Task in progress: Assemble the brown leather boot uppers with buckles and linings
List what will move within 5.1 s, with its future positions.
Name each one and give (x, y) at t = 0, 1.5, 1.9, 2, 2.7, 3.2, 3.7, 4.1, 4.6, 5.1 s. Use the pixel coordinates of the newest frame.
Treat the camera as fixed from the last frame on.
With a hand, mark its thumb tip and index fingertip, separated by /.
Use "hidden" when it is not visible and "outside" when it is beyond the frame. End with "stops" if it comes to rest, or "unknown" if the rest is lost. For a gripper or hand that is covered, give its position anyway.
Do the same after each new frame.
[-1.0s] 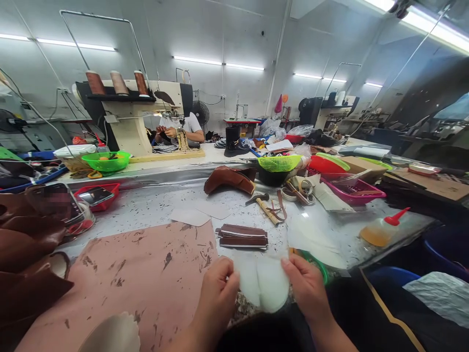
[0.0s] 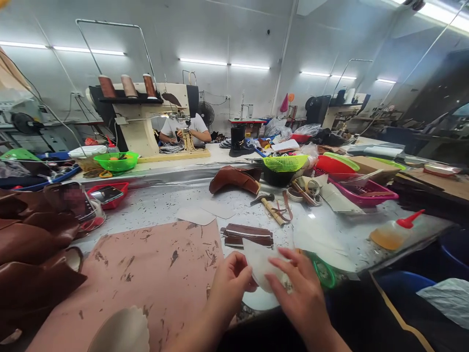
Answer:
brown leather boot upper: (119, 333) (119, 333) (119, 333) outside outside outside outside outside outside outside
white toe stiffener piece: (262, 264) (255, 268) (191, 246) (188, 261) (198, 267) (87, 325) outside outside outside outside
thin white rounded sheet: hidden (286, 263) (297, 210) (303, 225) (286, 259) hidden hidden hidden hidden hidden
left hand: (256, 265)/(248, 269) (241, 265)/(249, 271) (177, 253)/(183, 256) (168, 276)/(174, 288) outside unknown
right hand: (270, 269)/(269, 259) (296, 247)/(298, 263) (294, 217)/(292, 219) (270, 208)/(269, 211) (209, 273)/(210, 267) (109, 336)/(121, 309) outside outside outside outside

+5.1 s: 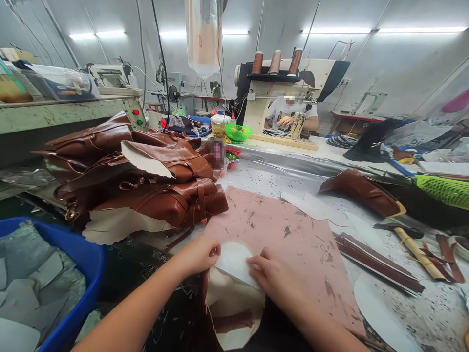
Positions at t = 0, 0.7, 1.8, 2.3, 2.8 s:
brown leather boot upper: (232, 308) (227, 319) (317, 253) (331, 267) (305, 257)
white toe stiffener piece: (236, 262) (215, 272) hidden hidden hidden
left hand: (212, 256)/(218, 260) (196, 277)/(202, 281) (258, 260)/(279, 238) (271, 204)/(268, 196) unknown
right hand: (257, 267)/(246, 262) (217, 297)/(213, 257) (325, 241)/(294, 235) (320, 247)/(299, 240) (318, 254)/(307, 251)

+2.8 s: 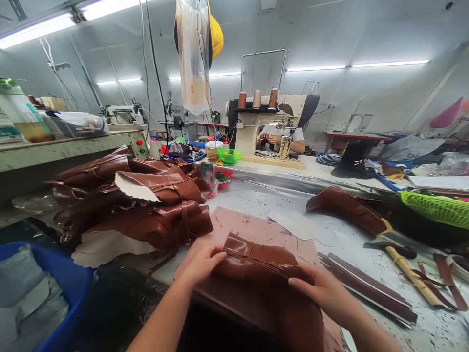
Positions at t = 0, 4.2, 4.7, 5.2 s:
brown leather strip: hidden outside (363, 221) (270, 317)
right hand: (289, 278)/(283, 275) outside (388, 241)/(366, 239) (312, 332)/(287, 310)

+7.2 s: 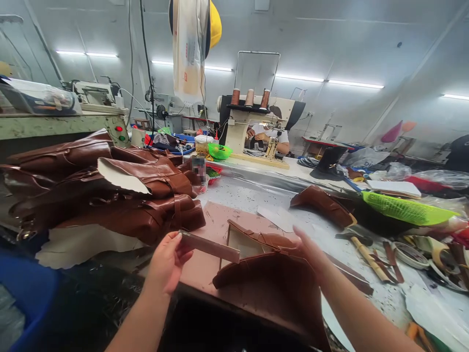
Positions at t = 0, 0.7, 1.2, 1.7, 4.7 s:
brown leather boot upper: (271, 274) (262, 277) (259, 277) (257, 284) hidden
brown leather strip: (210, 247) (232, 287) (233, 288) (234, 291) hidden
left hand: (184, 236)/(178, 236) (214, 262)/(217, 255) (213, 265)/(219, 256) (217, 248)/(218, 256) unknown

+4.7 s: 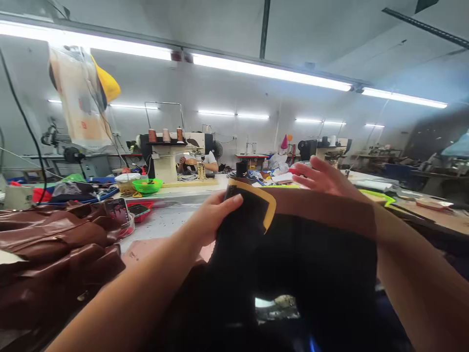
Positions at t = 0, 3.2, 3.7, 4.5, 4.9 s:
brown leather boot upper: (191, 303) (145, 258) (171, 293) (173, 281) (173, 282)
black boot lining with tan edge: (300, 249) (128, 244) (171, 297) (169, 287) (175, 270)
left hand: (246, 196)/(247, 198) (116, 256)/(127, 256) (157, 285)/(158, 290) (168, 281)/(160, 280) (157, 274)/(165, 276)
right hand: (320, 198)/(311, 171) (189, 269)/(177, 242) (186, 292)/(188, 311) (184, 295)/(189, 307) (193, 269)/(199, 274)

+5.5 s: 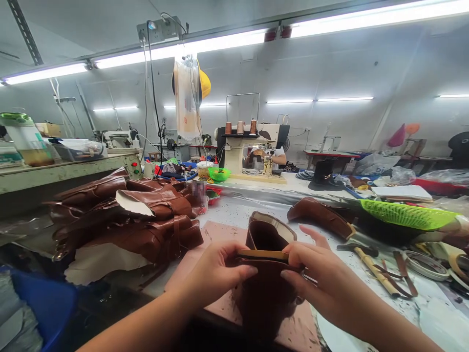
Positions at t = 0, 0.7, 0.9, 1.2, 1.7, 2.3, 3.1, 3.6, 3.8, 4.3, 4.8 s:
brown leather boot upper: (267, 279) (267, 281) (267, 283) (262, 281) (261, 288) (268, 287) (261, 285) (261, 288) (259, 290) (267, 272) (279, 274)
black boot lining with tan edge: (264, 256) (264, 263) (267, 265) (261, 259) (261, 263) (265, 249) (263, 251) (263, 254) (263, 255) (271, 233) (284, 232)
left hand: (254, 272)/(254, 262) (258, 277)/(250, 275) (250, 279)/(253, 277) (245, 271)/(244, 275) (252, 281)/(247, 283) (252, 266)/(255, 276) (238, 281)/(236, 281) (245, 283)/(242, 271) (242, 290)/(255, 276) (250, 252)/(251, 250) (278, 257)/(268, 249)
right hand: (290, 268)/(302, 279) (288, 268)/(300, 279) (288, 270)/(299, 280) (278, 263)/(288, 271) (271, 270)/(285, 282) (271, 270)/(285, 276) (280, 265)/(302, 270) (280, 256)/(290, 271) (279, 253)/(292, 270) (292, 249)/(315, 260) (301, 244)/(316, 255)

